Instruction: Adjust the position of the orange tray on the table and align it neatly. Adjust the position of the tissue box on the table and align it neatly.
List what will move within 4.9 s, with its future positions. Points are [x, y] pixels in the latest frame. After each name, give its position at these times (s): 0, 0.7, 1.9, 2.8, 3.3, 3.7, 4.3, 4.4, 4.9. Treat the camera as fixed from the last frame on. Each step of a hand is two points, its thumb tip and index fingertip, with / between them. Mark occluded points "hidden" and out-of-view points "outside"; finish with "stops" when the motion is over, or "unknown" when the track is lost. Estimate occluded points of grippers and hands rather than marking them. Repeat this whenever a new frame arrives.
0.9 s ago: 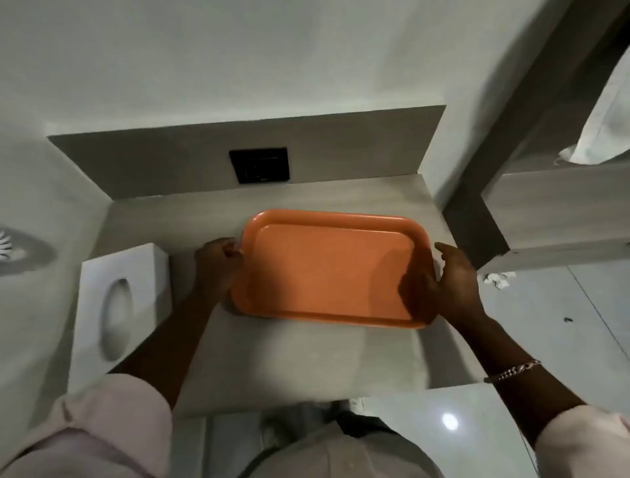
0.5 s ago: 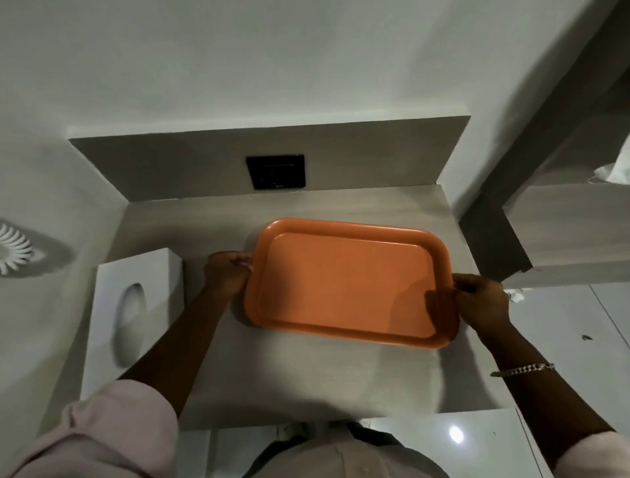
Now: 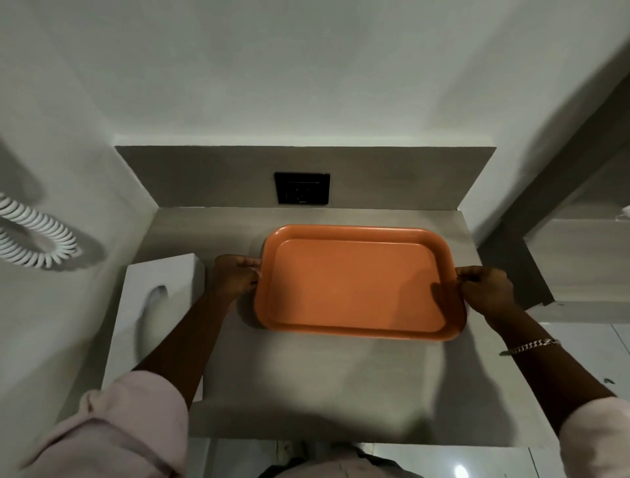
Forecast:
orange plastic tray: [358, 282] [353, 278] [350, 258] [354, 247] stops
white tissue box: [153, 323] [153, 323] [153, 323] [153, 323] [153, 323] [151, 328] [131, 313] [129, 309] [121, 308]
left hand: [257, 278]/[259, 267] [279, 279]/[272, 257] [340, 336]/[326, 294] [294, 330]/[269, 292] [217, 341]/[174, 309] [200, 341]/[133, 321] [173, 333]/[104, 310] [170, 331]/[102, 305] [172, 369]/[130, 334]
right hand: [459, 284]/[450, 274] [426, 277]/[436, 268] [356, 334]/[374, 293] [315, 342]/[319, 297] [244, 366]/[234, 316] [227, 374]/[209, 325] [225, 374]/[212, 328] [225, 374]/[212, 329] [193, 343]/[170, 300]

